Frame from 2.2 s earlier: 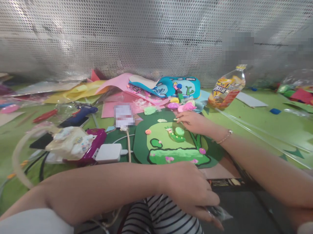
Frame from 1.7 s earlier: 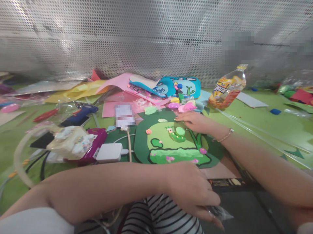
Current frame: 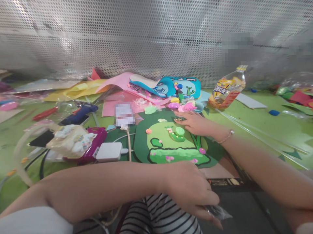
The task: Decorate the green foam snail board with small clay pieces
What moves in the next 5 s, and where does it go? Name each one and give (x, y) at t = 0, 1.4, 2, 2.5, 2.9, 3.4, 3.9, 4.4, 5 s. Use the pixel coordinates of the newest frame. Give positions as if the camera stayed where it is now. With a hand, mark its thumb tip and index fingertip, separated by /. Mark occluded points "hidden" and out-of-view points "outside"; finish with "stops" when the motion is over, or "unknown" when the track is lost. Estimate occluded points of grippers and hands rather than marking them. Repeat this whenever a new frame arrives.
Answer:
small clear bag of black clay: (218, 212) (218, 202) stops
left hand: (219, 231)/(200, 202) (229, 229)/(201, 196) (225, 228)/(201, 197) (225, 226)/(201, 198) (227, 230)/(201, 197) (228, 230)/(201, 198) (228, 233)/(201, 198) (228, 233)/(202, 200) (223, 227)/(201, 198)

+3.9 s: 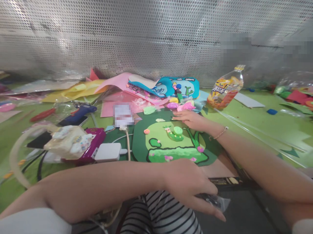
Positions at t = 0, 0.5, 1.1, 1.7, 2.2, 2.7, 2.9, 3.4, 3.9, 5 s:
small clear bag of black clay: (217, 202) (218, 203) (218, 202) (218, 203) (216, 197) (214, 183) (215, 183) stops
left hand: (227, 231)/(199, 198) (227, 231)/(200, 199) (222, 225)/(199, 198) (223, 226)/(200, 199) (228, 223)/(202, 196) (227, 204)/(217, 196) (229, 206)/(215, 197) (228, 198)/(220, 195) (230, 199)/(220, 195) (228, 199)/(215, 194)

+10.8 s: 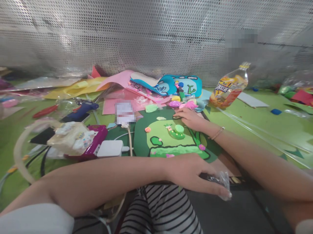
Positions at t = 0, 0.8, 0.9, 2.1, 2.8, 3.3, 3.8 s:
right hand: (182, 119)/(173, 117) (182, 118)/(173, 117) (182, 118)/(173, 117) (185, 118)/(175, 115) (187, 122)/(178, 121) stops

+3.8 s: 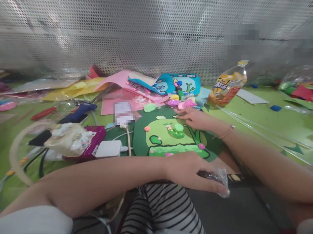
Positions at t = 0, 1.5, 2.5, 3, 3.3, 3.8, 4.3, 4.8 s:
right hand: (186, 120)/(177, 120) (185, 119)/(177, 115) (185, 118)/(180, 119) (184, 119)/(177, 118) (185, 120)/(176, 118) (184, 120)/(175, 116) (184, 118)/(175, 113) (184, 118)/(176, 116)

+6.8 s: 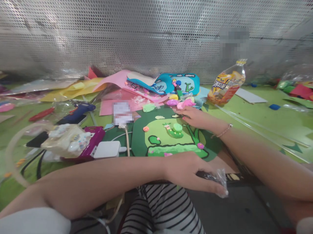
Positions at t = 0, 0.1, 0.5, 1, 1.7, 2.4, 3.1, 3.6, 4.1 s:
small clear bag of black clay: (214, 177) (215, 177) (214, 177) (215, 177) (214, 177) (209, 152) (194, 132) (190, 131) (190, 132)
left hand: (229, 197)/(217, 191) (229, 196)/(216, 191) (228, 196)/(216, 191) (229, 194)/(219, 192) (228, 196)/(219, 193) (220, 152)/(206, 164) (196, 133)/(196, 133) (192, 130)/(192, 130) (190, 131)/(192, 132)
right hand: (184, 118)/(176, 114) (184, 118)/(177, 117) (184, 117)/(180, 119) (184, 117)/(178, 117) (185, 119)/(177, 119) (184, 118)/(176, 118) (192, 117)/(194, 123) (193, 123)/(187, 123) (189, 129)/(187, 128)

